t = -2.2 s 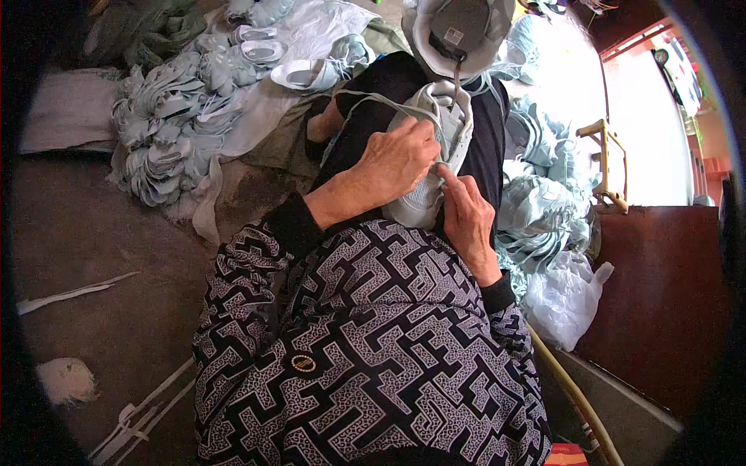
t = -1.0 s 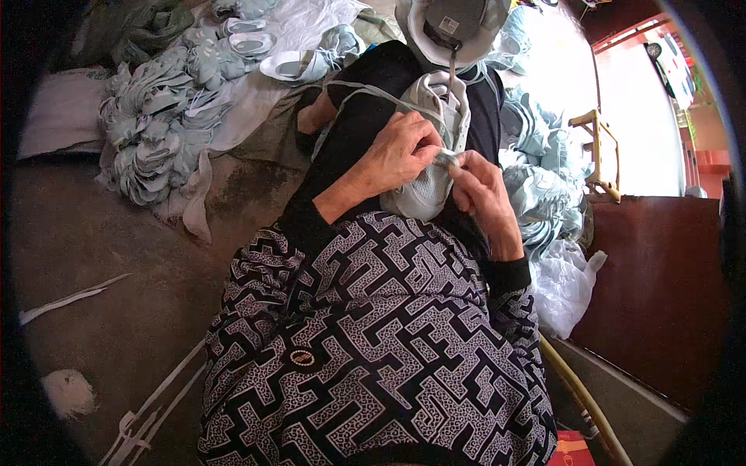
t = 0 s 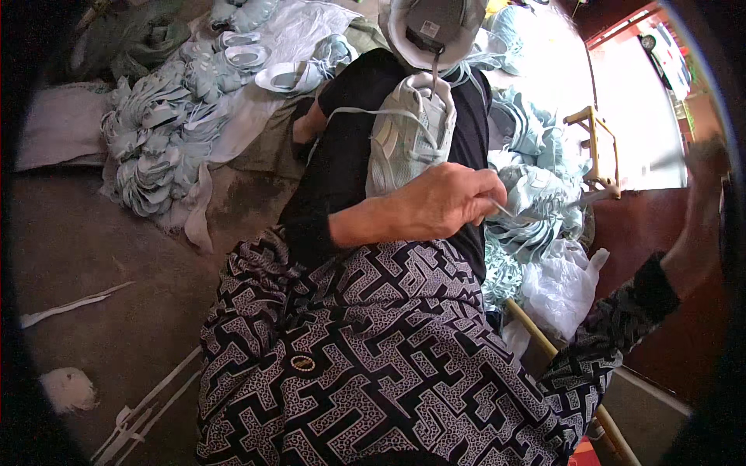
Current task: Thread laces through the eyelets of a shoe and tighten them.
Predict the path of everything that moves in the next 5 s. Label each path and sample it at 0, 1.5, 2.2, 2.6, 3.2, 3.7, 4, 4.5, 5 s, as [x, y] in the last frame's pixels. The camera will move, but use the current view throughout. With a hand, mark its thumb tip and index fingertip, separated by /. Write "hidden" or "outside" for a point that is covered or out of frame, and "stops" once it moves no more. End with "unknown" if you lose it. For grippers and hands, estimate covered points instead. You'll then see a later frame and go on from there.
pale mesh sneaker: [410, 142] [419, 146] [415, 146] [413, 146] [417, 147] [419, 148] [425, 149] stops
pale blue shoelace: [449, 161] [422, 141] [415, 143] [418, 136] [430, 144] [420, 133] [437, 139] [465, 155] [452, 154]
left hand: [481, 200]/[497, 175] [410, 142]/[407, 134] [387, 123]/[383, 119] [391, 137]/[388, 133] [412, 140]/[409, 134] [406, 138]/[408, 122] [422, 149]/[446, 121] [414, 157]/[434, 132] [426, 150]/[438, 144]

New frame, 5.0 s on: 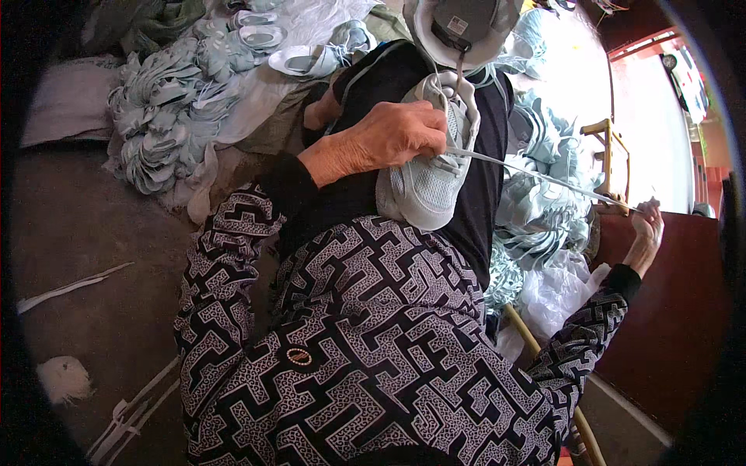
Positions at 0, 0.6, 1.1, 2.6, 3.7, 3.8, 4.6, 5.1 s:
left hand: [428, 152]/[441, 147] [402, 152]/[415, 144] [423, 145]/[436, 137] [435, 23]/[445, 24] [227, 19]/[236, 15] [221, 27]/[228, 23] [416, 71]/[420, 67] [443, 107]/[456, 101]
right hand: [655, 202]/[655, 202] [667, 220]/[667, 209] [601, 186]/[597, 180] [602, 224]/[603, 216] [549, 146]/[545, 139] [534, 149]/[531, 144] [577, 143]/[574, 142] [525, 147]/[522, 144]

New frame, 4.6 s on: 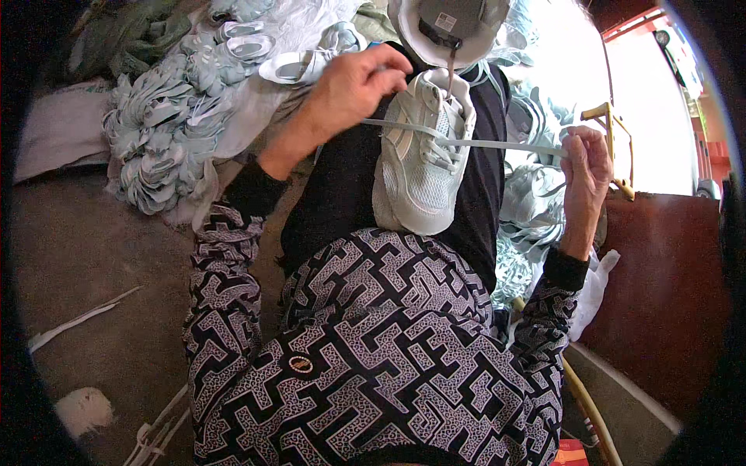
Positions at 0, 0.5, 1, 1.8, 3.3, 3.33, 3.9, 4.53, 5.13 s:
left hand: [401, 75]/[405, 70] [433, 110]/[445, 101] [444, 117]/[449, 111] [420, 118]/[428, 105] [295, 68]/[288, 65] [295, 64]/[287, 61] outside [441, 118]/[451, 116] [416, 149]/[417, 142]
right hand: [574, 134]/[571, 133] [521, 140]/[518, 137] [469, 159]/[466, 159] [462, 188]/[465, 192] [579, 177]/[574, 171] [576, 178]/[571, 173] [580, 192]/[575, 188] [477, 160]/[479, 159] [509, 176]/[509, 171]

